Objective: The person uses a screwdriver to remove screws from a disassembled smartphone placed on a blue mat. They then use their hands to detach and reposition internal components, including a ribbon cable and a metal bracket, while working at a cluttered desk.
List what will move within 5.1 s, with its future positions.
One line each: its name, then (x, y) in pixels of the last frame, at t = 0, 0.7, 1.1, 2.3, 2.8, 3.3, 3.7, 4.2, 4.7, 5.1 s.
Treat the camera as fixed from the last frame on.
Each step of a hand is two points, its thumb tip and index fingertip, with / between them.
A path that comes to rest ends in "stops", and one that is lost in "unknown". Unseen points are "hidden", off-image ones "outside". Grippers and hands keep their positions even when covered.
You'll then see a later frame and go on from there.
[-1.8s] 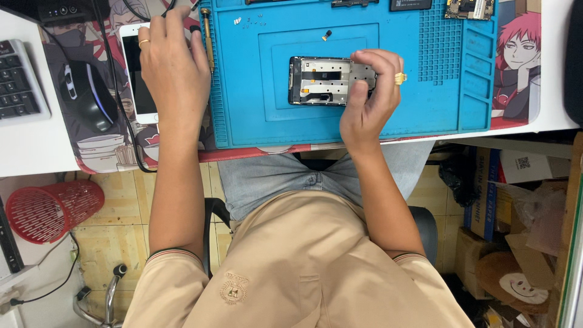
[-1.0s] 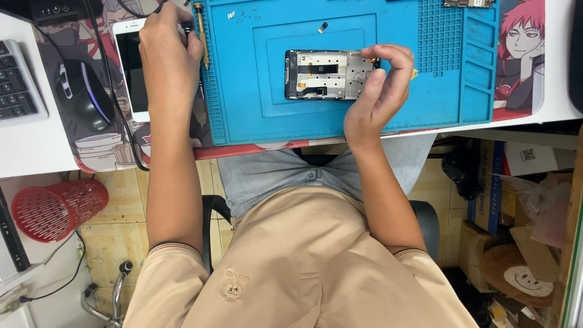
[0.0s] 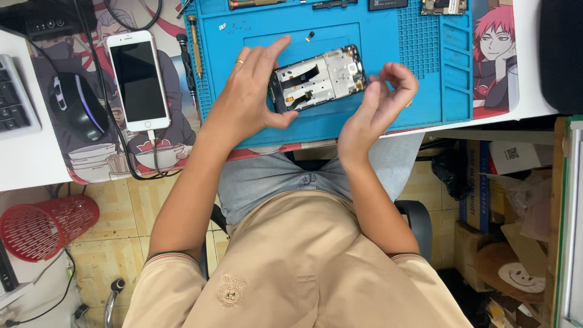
opened smartphone chassis with ribbon cables: (317, 78) (320, 87) (310, 90) stops
phone motherboard with white label: (444, 5) (444, 5) (444, 5) hidden hidden hidden (278, 96) (268, 93) (265, 93) (275, 93)
left hand: (296, 116)/(289, 40) (244, 55)/(242, 45) (238, 58)/(245, 54) (252, 64)/(261, 68) (251, 66)/(260, 70) (267, 79)/(259, 71) (284, 121)/(266, 95) (274, 110)/(249, 87) (269, 112)/(245, 81) (275, 114)/(257, 82)
right hand: (378, 86)/(390, 67) (321, 64)/(306, 60) (328, 32)/(310, 38) unknown

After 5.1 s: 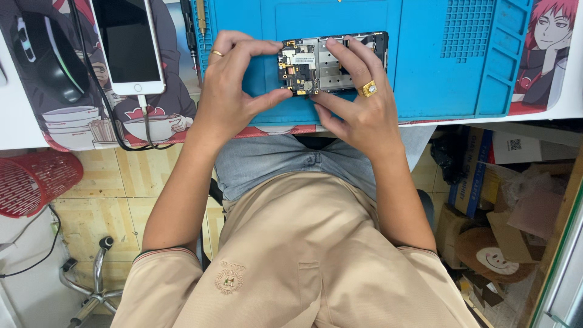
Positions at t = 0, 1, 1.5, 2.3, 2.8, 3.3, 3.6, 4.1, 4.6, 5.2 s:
left hand: (292, 91)/(275, 49) (296, 92)/(285, 42) (295, 89)/(286, 37) (285, 65)/(289, 62) (282, 60)/(283, 50) (284, 60)/(283, 49) (292, 91)/(279, 37) (290, 92)/(280, 42) (290, 72)/(281, 37) (296, 54)/(291, 38)
right hand: (315, 94)/(311, 93) (316, 95)/(313, 94) (320, 96)/(313, 94) (325, 89)/(313, 80) (295, 86)/(296, 62) (296, 85)/(296, 58) (295, 88)/(306, 61) (299, 86)/(297, 68) (303, 88)/(302, 65) (305, 99)/(311, 47)

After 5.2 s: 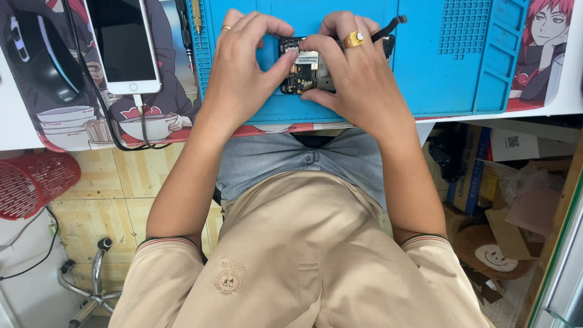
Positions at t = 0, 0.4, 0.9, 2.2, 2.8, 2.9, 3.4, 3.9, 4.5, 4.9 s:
opened smartphone chassis with ribbon cables: (335, 63) (341, 64) (340, 61) (341, 61) (341, 62) (341, 62) (341, 61) (344, 32) (341, 3) (346, 17)
phone motherboard with white label: (300, 67) (304, 70) (303, 64) (303, 64) (303, 65) (302, 64) (304, 63) (339, 12) outside outside
left hand: (294, 49)/(289, 33) (302, 56)/(298, 25) (293, 38)/(297, 37) (287, 36)/(296, 34) (294, 36)/(297, 39) (293, 36)/(297, 37) (292, 45)/(295, 38) (322, 59)/outside outside outside
right hand: (304, 95)/(310, 42) (306, 55)/(314, 36) (305, 53)/(315, 42) (304, 53)/(315, 38) (303, 51)/(317, 41) (302, 51)/(319, 42) (305, 51)/(318, 39) (360, 14)/(360, 5) outside outside

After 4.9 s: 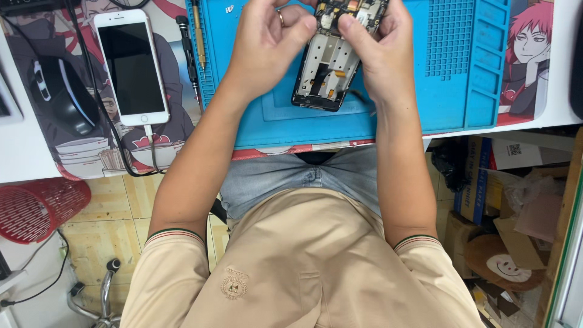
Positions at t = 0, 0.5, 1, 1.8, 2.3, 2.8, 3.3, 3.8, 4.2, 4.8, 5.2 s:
phone motherboard with white label: (350, 15) (349, 16) (349, 18) (347, 19) (347, 19) (344, 20) (344, 22) stops
left hand: (315, 22)/outside (316, 21)/outside (318, 23)/outside (314, 20)/outside (313, 21)/outside (311, 20)/outside (309, 25)/outside (310, 18)/outside (309, 19)/outside (307, 21)/(297, 3) (308, 21)/(302, 6)
right hand: (343, 18)/(354, 2) (342, 16)/(358, 3) (343, 21)/(366, 4) (340, 21)/(358, 7) (339, 21)/(357, 10) (338, 22)/(359, 10) (336, 24)/(351, 11) (336, 24)/(351, 11) (334, 24)/(351, 12) (332, 27)/(345, 14) (335, 26)/(350, 4)

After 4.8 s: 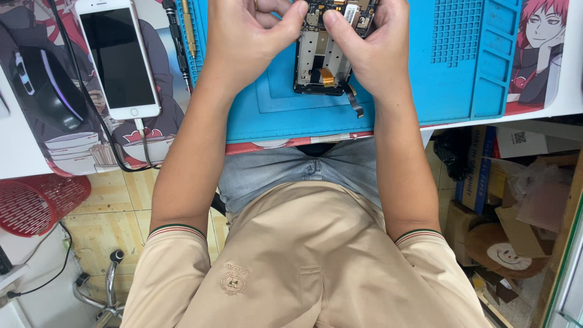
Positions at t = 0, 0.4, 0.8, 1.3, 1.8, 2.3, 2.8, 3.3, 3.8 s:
opened smartphone chassis with ribbon cables: (329, 34) (331, 35) (330, 35) (329, 35) (331, 36) (330, 37) (338, 34) (340, 36) (344, 30)
phone motherboard with white label: (339, 11) (341, 10) (340, 10) (339, 11) (341, 12) (340, 14) (354, 12) (356, 12) (366, 5)
left hand: (303, 6)/outside (305, 6)/outside (303, 7)/outside (304, 7)/outside (302, 7)/outside (305, 9)/outside (317, 13)/outside (318, 12)/outside (312, 5)/outside
right hand: (330, 12)/outside (333, 11)/outside (332, 11)/outside (332, 13)/outside (334, 14)/outside (333, 13)/outside (334, 8)/outside (341, 2)/outside outside

